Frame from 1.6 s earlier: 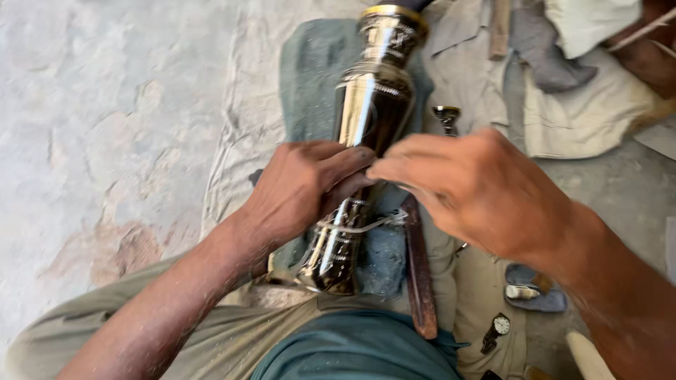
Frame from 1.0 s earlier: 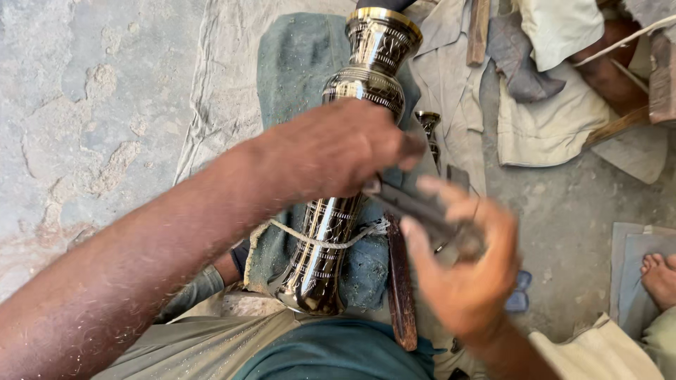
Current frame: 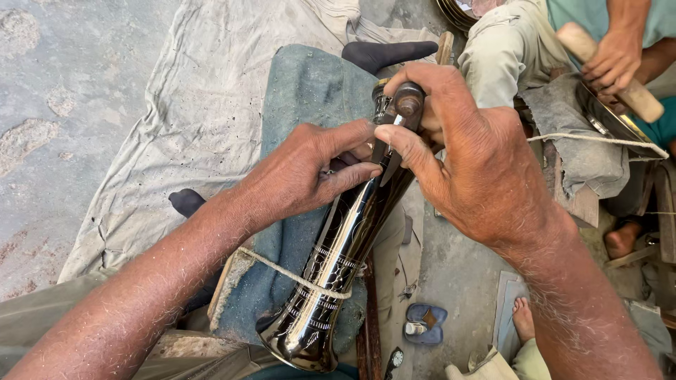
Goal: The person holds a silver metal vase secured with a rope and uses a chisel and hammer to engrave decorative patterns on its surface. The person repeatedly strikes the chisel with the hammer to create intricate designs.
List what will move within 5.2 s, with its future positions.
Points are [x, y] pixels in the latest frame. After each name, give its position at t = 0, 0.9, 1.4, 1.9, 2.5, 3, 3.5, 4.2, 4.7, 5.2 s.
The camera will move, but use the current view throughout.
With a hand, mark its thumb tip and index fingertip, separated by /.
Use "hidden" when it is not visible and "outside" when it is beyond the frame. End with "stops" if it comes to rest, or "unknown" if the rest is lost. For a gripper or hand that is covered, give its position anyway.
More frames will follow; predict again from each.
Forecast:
engraved silver vase with gold rim: [351, 220] [350, 224] [349, 222] [351, 228] [349, 223] [351, 216] [337, 208] [352, 221] [348, 224] [343, 220]
dark metal divider compass: [397, 129] [394, 130] [411, 137] [389, 150] [367, 164] [399, 199] [445, 227] [438, 218] [409, 156] [401, 153]
left hand: [374, 175]/[380, 147] [375, 179]/[379, 153] [388, 176]/[393, 163] [368, 189]/[364, 174] [360, 201]/[344, 149] [357, 136]/[376, 127] [328, 348]/[327, 321] [356, 248]/[361, 207] [371, 187]/[371, 160] [364, 185]/[369, 154]
right hand: [382, 139]/[396, 79] [384, 144]/[396, 85] [400, 160]/[416, 109] [344, 176]/[357, 159] [390, 166]/[360, 165] [410, 224]/[416, 213] [471, 254]/[484, 261] [464, 223]/[464, 209] [412, 163]/[415, 124] [406, 162]/[418, 116]

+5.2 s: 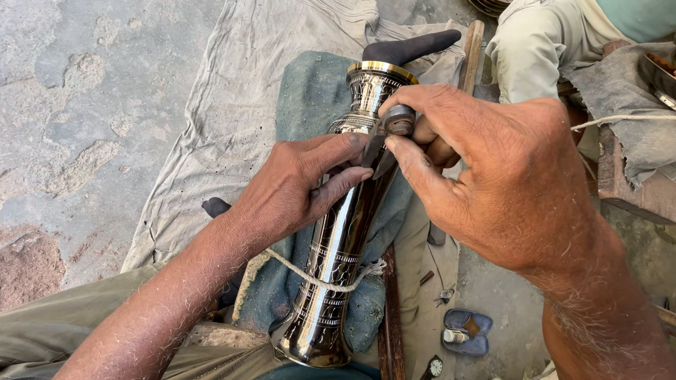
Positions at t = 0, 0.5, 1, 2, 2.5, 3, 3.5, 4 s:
dark metal divider compass: [387, 139] [389, 129] [425, 181] [430, 201] [432, 210] [468, 206] [424, 212] [373, 198]
left hand: [366, 178]/[371, 147] [363, 169]/[367, 140] [374, 168]/[389, 166] [354, 194]/[342, 166] [392, 186]/[403, 149] [328, 360]/[307, 345] [360, 265]/[362, 235] [350, 224]/[355, 195]
right hand: [395, 149]/[399, 100] [391, 156]/[398, 79] [407, 189]/[423, 142] [340, 163]/[311, 153] [423, 227]/[467, 218] [462, 217]/[511, 206] [426, 210]/[446, 183] [361, 204]/[376, 162]

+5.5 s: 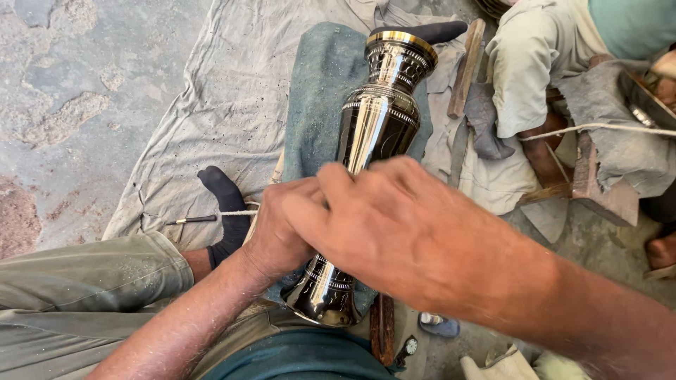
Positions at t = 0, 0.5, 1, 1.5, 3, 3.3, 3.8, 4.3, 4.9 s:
engraved silver vase with gold rim: [364, 164] [351, 180] [359, 174] [373, 177] [375, 164] [373, 168] [381, 173] [383, 166] [414, 193]
dark metal divider compass: hidden hidden [413, 231] [517, 190] [449, 115] [458, 118] [464, 110] [471, 102] [441, 281]
left hand: [340, 216]/[336, 201] [347, 206]/[329, 159] [390, 189]/[399, 167] [329, 322]/[342, 311] [390, 144]/[404, 137] [384, 144]/[391, 142] [365, 156]/[362, 128] [377, 130]/[388, 96] [336, 271]/[332, 235]
right hand: [337, 211]/[322, 209] [366, 174]/[342, 175] [395, 239]/[435, 236] [492, 173]/[526, 169] [426, 137]/[438, 110] [438, 129]/[446, 100] [421, 139]/[383, 146] [407, 104]/[430, 58] [422, 272]/[442, 257]

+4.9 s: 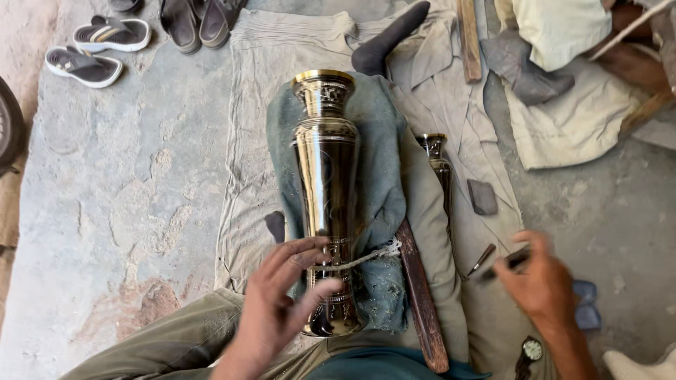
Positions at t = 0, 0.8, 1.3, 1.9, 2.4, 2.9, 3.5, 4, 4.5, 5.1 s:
engraved silver vase with gold rim: [330, 201] [321, 199] [423, 218] [519, 221] [524, 229] stops
engraved silver vase with gold rim: [440, 179] [440, 179] [440, 179] [440, 179] [437, 202] [454, 193] [356, 217] [343, 186] [289, 189] [286, 189]
dark metal divider compass: [505, 264] [473, 286] [473, 286] [473, 286] [473, 286] [473, 286] [473, 286] [475, 282] [466, 263] [438, 210]
thin white rope: [346, 265] [346, 265] [370, 302] [362, 319] [332, 300] [353, 301] [402, 260] [360, 256] [283, 265] [283, 265]
left hand: [343, 286]/[331, 255] [332, 285]/[283, 225] [372, 325]/[352, 290] [337, 334]/[351, 307] [378, 342]/[385, 322] [355, 316]/[358, 302] [344, 328]/[346, 307] [348, 333]/[345, 316] [352, 331]/[353, 313] [359, 335]/[361, 318]
right hand: [496, 259]/[515, 235] [473, 256]/[483, 241] [393, 246]/[394, 220] [498, 227]/[538, 205] [434, 202]/[452, 178] [456, 200]/[475, 174] [310, 248]/[341, 202] [468, 271]/[473, 273] [443, 282]/[453, 289] [471, 208]/[505, 183]

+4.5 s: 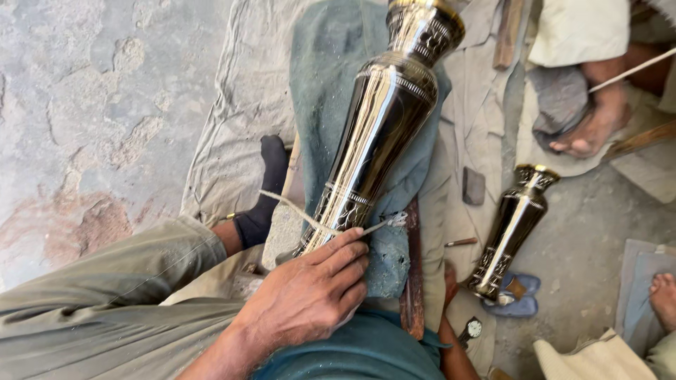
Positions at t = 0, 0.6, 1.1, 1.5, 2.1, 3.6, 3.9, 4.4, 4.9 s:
engraved silver vase with gold rim: [372, 142] [367, 141] [355, 146] [352, 145] [349, 145] [353, 142] [374, 142] [365, 144] [350, 145]
dark metal divider compass: [460, 253] [508, 206] [414, 150] [409, 150] [431, 206] [412, 195] [481, 219] [483, 200] [411, 151]
left hand: [352, 302]/[354, 284] [360, 308]/[363, 291] [372, 172]/[389, 138] [376, 175]/[385, 150] [392, 171]/[413, 168] [397, 150]/[414, 147] [370, 282]/[392, 264] [347, 300]/[345, 293] [374, 172]/[385, 141]
right hand: [415, 261]/[421, 268] [537, 211]/[584, 194] [424, 146]/[449, 108] [419, 150]/[445, 109] [413, 205]/[443, 170] [400, 201]/[435, 185] [476, 223]/[516, 228] [492, 202]/[531, 187] [416, 153]/[438, 112]

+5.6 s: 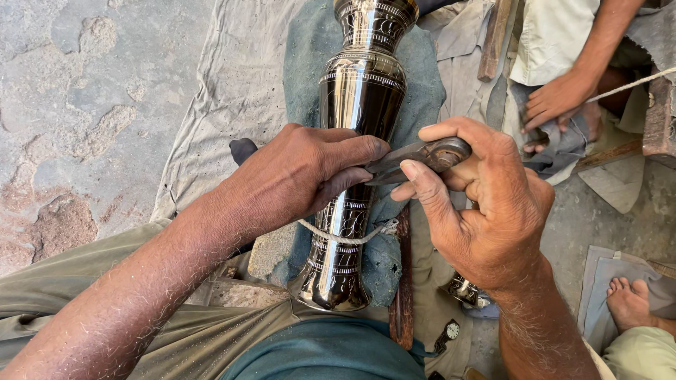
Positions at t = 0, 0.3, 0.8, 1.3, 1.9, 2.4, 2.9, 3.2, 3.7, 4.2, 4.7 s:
dark metal divider compass: [417, 161] [417, 162] [440, 167] [371, 173] [434, 172] [484, 218] [480, 197] [426, 172] [416, 165] [414, 165] [393, 151]
left hand: [366, 179]/[385, 147] [367, 180]/[385, 151] [364, 166]/[376, 166] [354, 183]/[351, 159] [369, 146]/[379, 144] [364, 296]/[361, 261] [339, 315]/[333, 300] [367, 184]/[374, 154] [365, 184]/[383, 148] [370, 178]/[385, 153] [360, 180]/[353, 171]
right hand: [413, 164]/[447, 124] [416, 166]/[446, 129] [422, 166]/[438, 129] [399, 202]/[384, 198] [404, 153]/[446, 103] [487, 225]/[528, 226] [488, 189]/[531, 172] [425, 183]/[456, 153] [409, 172]/[436, 139] [409, 180]/[438, 141] [388, 150]/[399, 124]

